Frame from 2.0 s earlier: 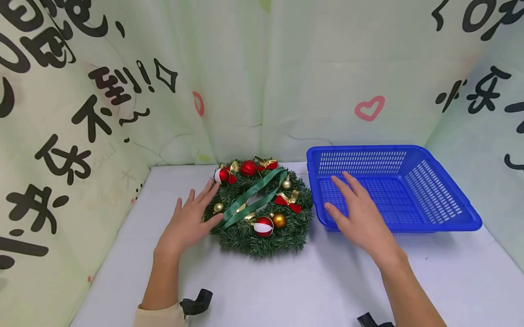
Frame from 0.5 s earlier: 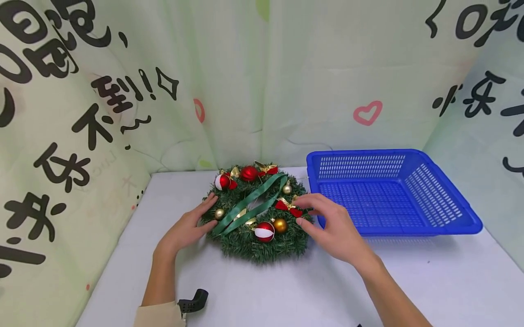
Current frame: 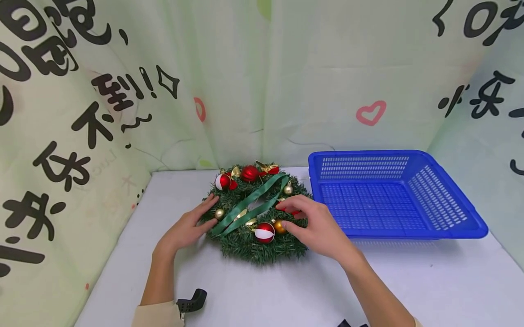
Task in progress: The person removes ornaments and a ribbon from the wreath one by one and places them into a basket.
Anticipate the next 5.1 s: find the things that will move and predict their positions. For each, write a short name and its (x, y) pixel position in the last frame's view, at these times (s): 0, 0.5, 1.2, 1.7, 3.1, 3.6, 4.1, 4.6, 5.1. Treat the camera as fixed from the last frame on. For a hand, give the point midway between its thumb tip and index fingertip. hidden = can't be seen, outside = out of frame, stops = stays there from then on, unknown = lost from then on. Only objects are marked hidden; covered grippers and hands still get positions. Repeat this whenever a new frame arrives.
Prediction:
shiny orange-gold ball ornament: (280, 226) (280, 226) (280, 226) (280, 226) (281, 226) (281, 223) (282, 219) (284, 217) (290, 211)
right hand: (285, 215) (287, 219) (286, 224) (287, 224) (286, 227) (286, 224) (287, 220) (290, 217) (296, 212)

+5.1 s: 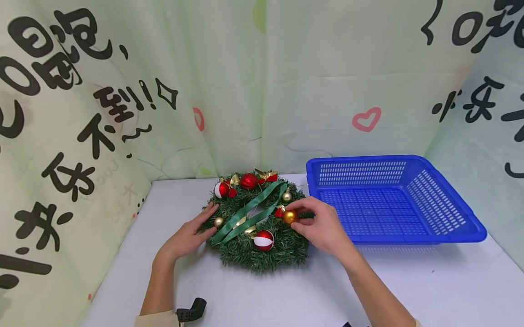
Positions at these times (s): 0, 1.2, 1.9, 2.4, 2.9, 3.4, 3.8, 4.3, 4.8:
shiny orange-gold ball ornament: (289, 217) (310, 205) (324, 204) (330, 206) (332, 211) (333, 220) (332, 223) (332, 225) (332, 227)
right hand: (295, 218) (316, 207) (330, 205) (335, 207) (336, 212) (339, 221) stops

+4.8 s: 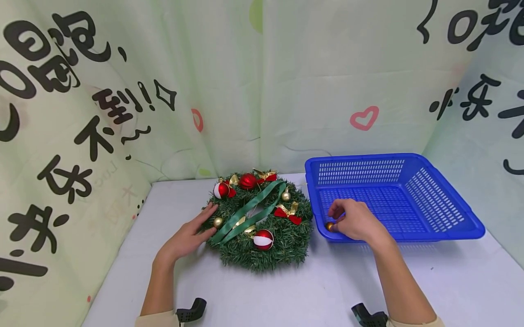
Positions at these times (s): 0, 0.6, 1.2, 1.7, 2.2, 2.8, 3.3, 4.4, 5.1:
right hand: (335, 223) (336, 221) (334, 218) (332, 212) (332, 207) (332, 202) (330, 198) (302, 211) (285, 224)

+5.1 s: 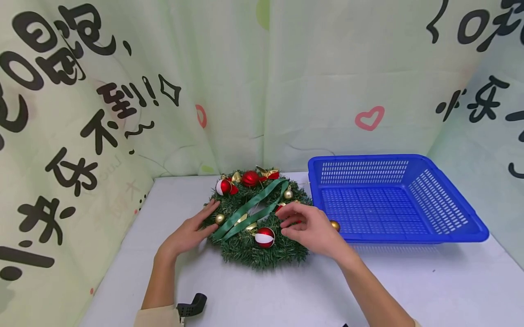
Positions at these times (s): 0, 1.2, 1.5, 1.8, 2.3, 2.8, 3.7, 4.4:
right hand: (286, 223) (272, 235) (270, 237) (270, 237) (271, 236) (272, 237) (274, 234) (276, 231)

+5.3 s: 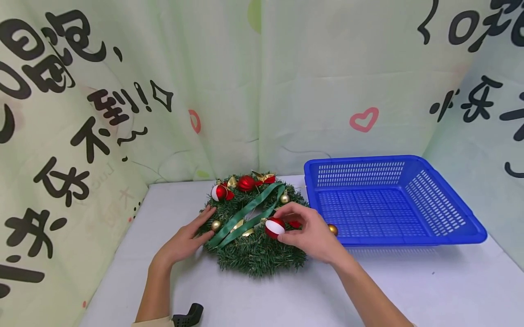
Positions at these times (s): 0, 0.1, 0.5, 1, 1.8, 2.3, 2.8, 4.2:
red and white ball ornament: (274, 228) (276, 226) (281, 222) (287, 216) (302, 206) (315, 200) (324, 197) (329, 206)
right hand: (283, 226) (284, 225) (289, 221) (295, 216) (309, 206) (322, 199) (332, 195) (334, 204)

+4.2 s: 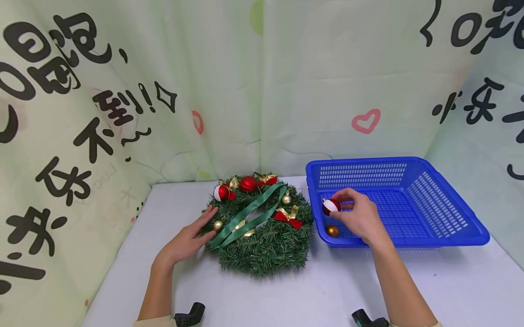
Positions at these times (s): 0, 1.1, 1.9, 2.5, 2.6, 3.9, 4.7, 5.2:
right hand: (335, 205) (334, 213) (335, 210) (334, 207) (334, 207) (298, 200) (290, 196) (292, 196)

